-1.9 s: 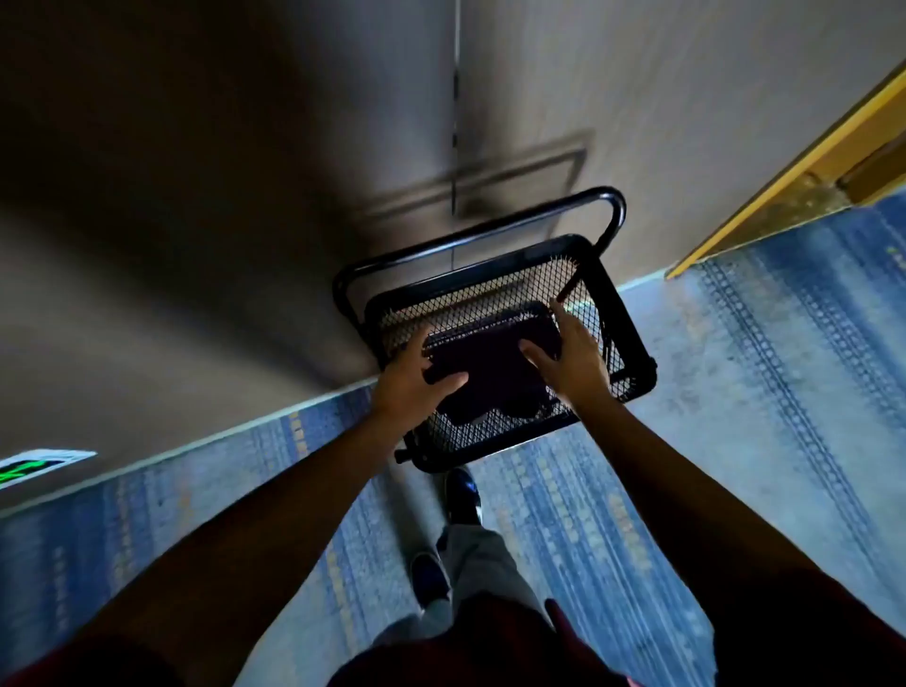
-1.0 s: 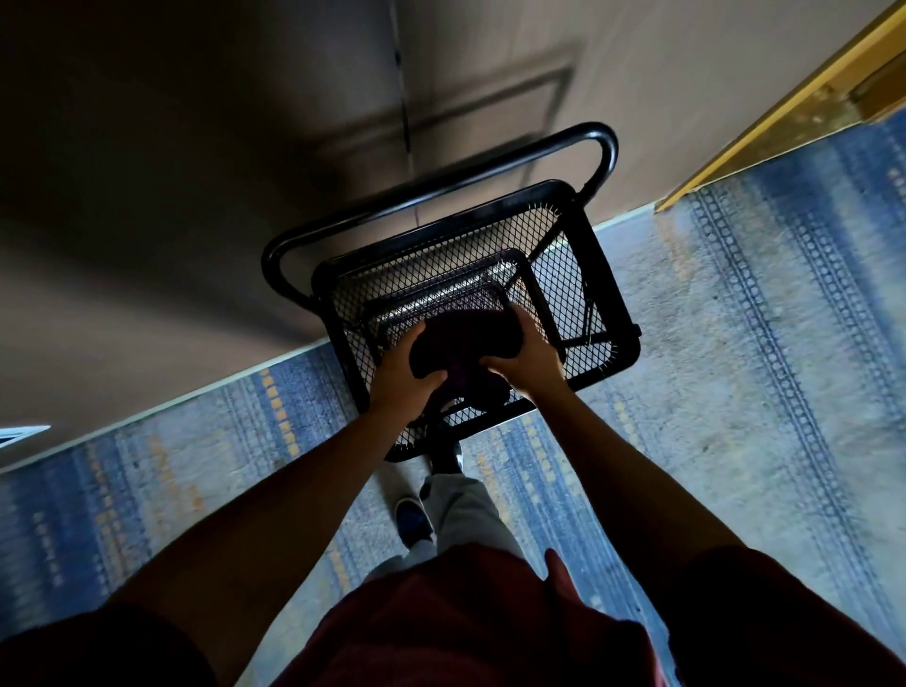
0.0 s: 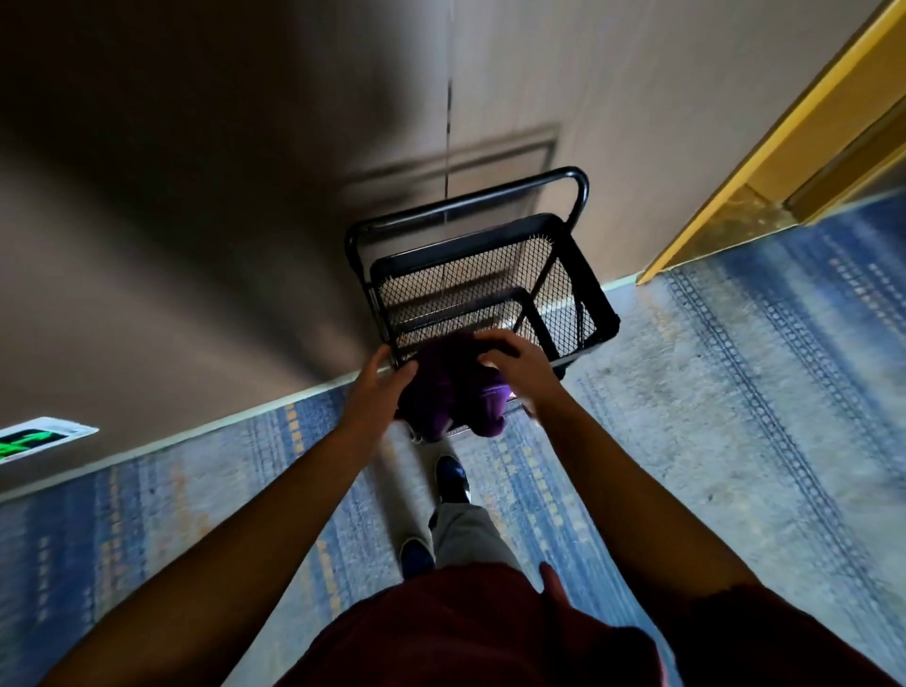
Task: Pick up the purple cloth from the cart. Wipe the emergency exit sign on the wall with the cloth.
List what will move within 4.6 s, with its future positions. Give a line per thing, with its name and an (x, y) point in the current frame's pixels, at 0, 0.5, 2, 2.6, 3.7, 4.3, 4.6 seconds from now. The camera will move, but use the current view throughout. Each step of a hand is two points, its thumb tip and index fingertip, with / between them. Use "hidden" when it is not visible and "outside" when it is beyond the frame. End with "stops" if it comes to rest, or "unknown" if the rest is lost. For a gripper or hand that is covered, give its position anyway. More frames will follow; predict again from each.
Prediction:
purple cloth: (453, 385) (454, 420) outside outside outside outside outside
left hand: (415, 363)/(395, 344) (367, 397)/(367, 383) outside outside outside outside outside
right hand: (481, 361)/(472, 340) (464, 377)/(447, 348) outside outside outside outside outside

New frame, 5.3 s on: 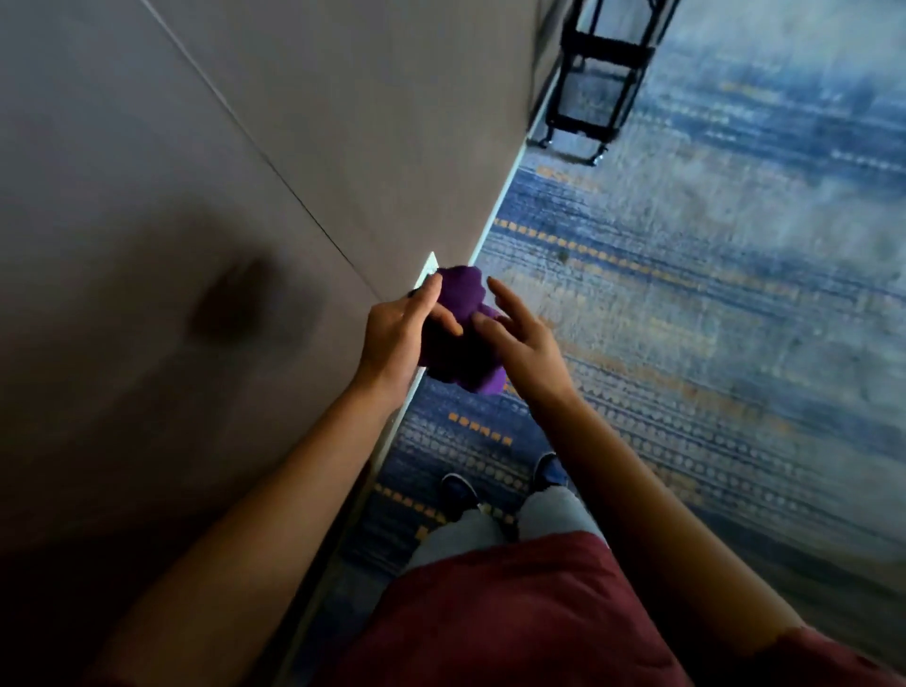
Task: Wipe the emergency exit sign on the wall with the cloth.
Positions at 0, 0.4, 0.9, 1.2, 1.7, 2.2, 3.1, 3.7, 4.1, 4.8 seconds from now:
purple cloth: (460, 333) (517, 383) (516, 377) (477, 363) (447, 326) (430, 335) (421, 344) (414, 330) (428, 327) (451, 312)
left hand: (433, 274)/(453, 330) (498, 306)/(507, 355) (522, 346)/(490, 305) (480, 333)/(457, 302) (444, 320)/(433, 293) (425, 325)/(414, 302) (419, 330)/(402, 304) (416, 314)/(402, 286) (424, 309)/(418, 277) (434, 292)/(438, 261)
right hand: (476, 319)/(484, 280) (522, 362)/(522, 328) (522, 371)/(533, 333) (483, 353)/(494, 326) (446, 334)/(455, 308) (429, 339)/(439, 310) (410, 352)/(419, 307) (404, 323)/(414, 287) (415, 323)/(423, 287) (452, 294)/(460, 275)

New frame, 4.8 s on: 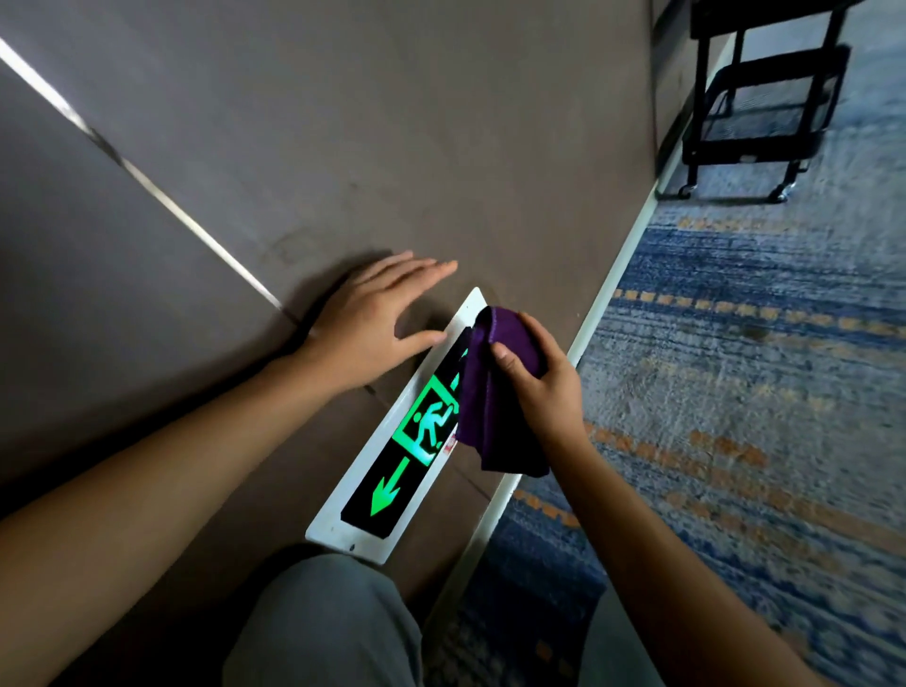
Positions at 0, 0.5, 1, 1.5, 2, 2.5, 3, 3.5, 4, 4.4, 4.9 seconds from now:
purple cloth: (498, 390) (510, 345) (474, 341) (473, 357) (473, 362) (461, 357) (461, 365) (453, 376) (419, 416) (420, 419) (410, 436)
left hand: (443, 332)/(449, 260) (443, 327)/(443, 274) (412, 311)/(433, 254) (409, 318)/(430, 264) (409, 321)/(427, 266) (406, 322)/(424, 267) (406, 325)/(426, 272) (370, 349)/(389, 322) (354, 376)/(381, 334) (330, 391)/(358, 338) (317, 404)/(340, 334)
right hand: (494, 345)/(519, 312) (519, 298)/(531, 280) (485, 299)/(496, 286) (466, 328)/(480, 309) (480, 320)/(501, 297) (456, 318)/(471, 299) (467, 329)/(482, 304) (441, 349)/(451, 326) (414, 385)/(432, 356) (401, 393)/(412, 364) (402, 402)/(432, 363)

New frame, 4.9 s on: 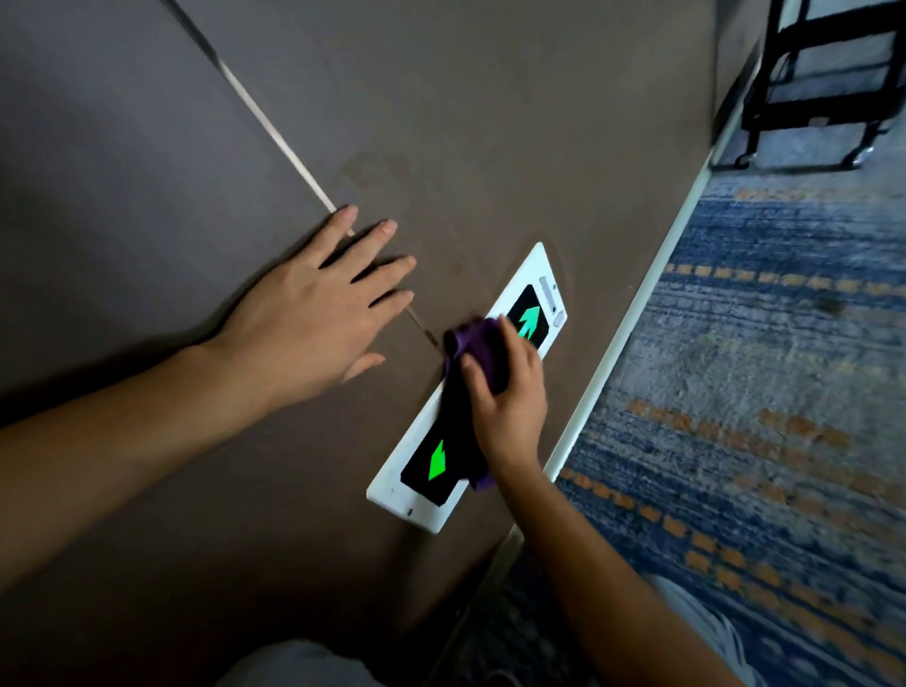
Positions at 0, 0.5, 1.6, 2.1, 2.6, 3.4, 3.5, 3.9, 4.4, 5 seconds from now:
purple cloth: (476, 394) (471, 401) (421, 468) (438, 428) (402, 523) (418, 540) (426, 542) (398, 514) (441, 549) (444, 549)
left hand: (385, 350)/(409, 275) (388, 361)/(414, 287) (349, 403)/(393, 323) (355, 422)/(390, 338) (356, 430)/(388, 352) (362, 430)/(389, 358) (363, 430)/(391, 359) (358, 432)/(382, 364) stops
right hand: (467, 357)/(499, 316) (447, 378)/(463, 349) (394, 446)/(418, 415) (433, 397)/(454, 365) (374, 508)/(396, 470) (392, 523)/(403, 490) (404, 522)/(414, 491) (392, 493)/(401, 456) (430, 519)/(434, 495) (411, 522)/(432, 501)

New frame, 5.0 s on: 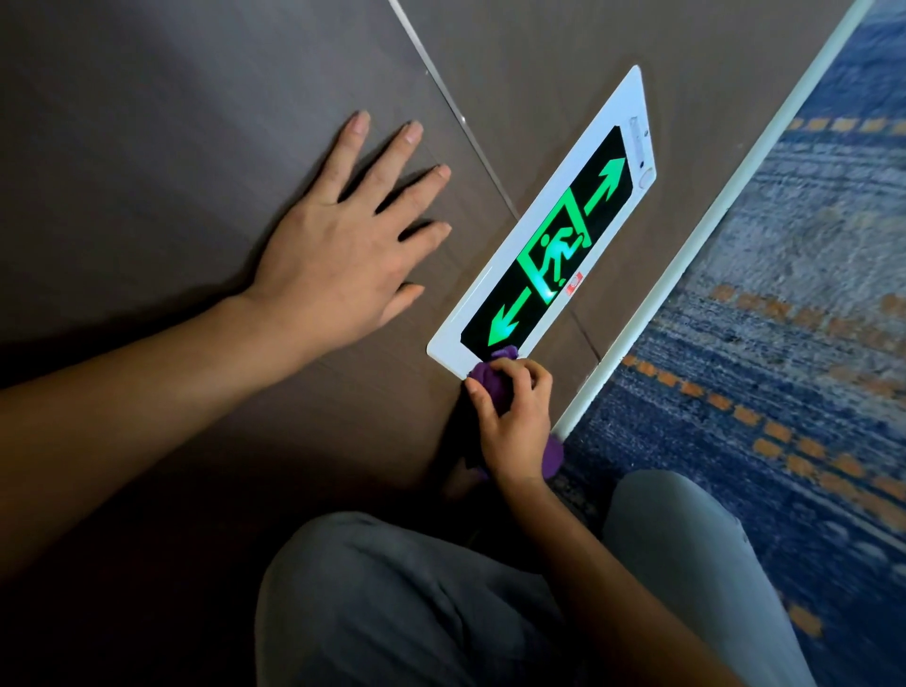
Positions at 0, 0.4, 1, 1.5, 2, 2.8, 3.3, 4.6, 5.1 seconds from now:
purple cloth: (501, 411) (475, 379) (517, 391) (535, 397) (558, 335) (573, 312) (522, 384) (580, 336) (572, 322)
left hand: (420, 280)/(440, 208) (422, 289)/(444, 217) (453, 260)/(467, 200) (456, 241)/(477, 193) (468, 213)/(497, 179) (496, 248)/(520, 172) (493, 264)/(519, 174) (483, 223)/(533, 142) (500, 205)/(547, 122)
right hand: (470, 383)/(491, 366) (444, 358)/(466, 337) (519, 342)/(535, 329) (528, 346)/(539, 329) (565, 294)/(577, 283) (572, 274)/(603, 257) (513, 353)/(530, 347) (577, 300)/(594, 285) (569, 286)/(584, 276)

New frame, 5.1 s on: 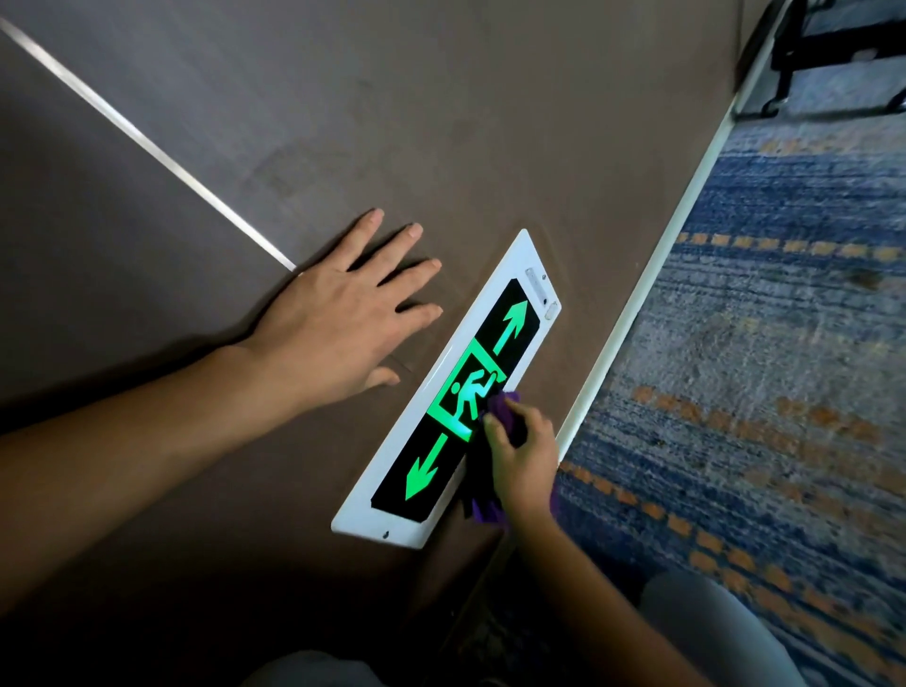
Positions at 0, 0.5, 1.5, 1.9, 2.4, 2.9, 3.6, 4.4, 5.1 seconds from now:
purple cloth: (495, 456) (477, 497) (551, 370) (517, 294) (518, 315) (428, 463) (546, 307) (460, 469) (528, 319)
left hand: (400, 374)/(439, 295) (404, 373)/(440, 296) (413, 371)/(450, 299) (411, 370)/(451, 285) (406, 367)/(427, 278) (397, 379)/(427, 292) (397, 383)/(423, 313) (396, 380)/(427, 307) (404, 377)/(431, 302)
right hand: (489, 420)/(504, 406) (469, 461)/(480, 445) (564, 315)/(562, 312) (519, 231)/(525, 217) (510, 266)/(519, 245) (399, 456)/(399, 418) (541, 282)/(558, 256) (431, 494)/(441, 425) (524, 296)/(540, 265)

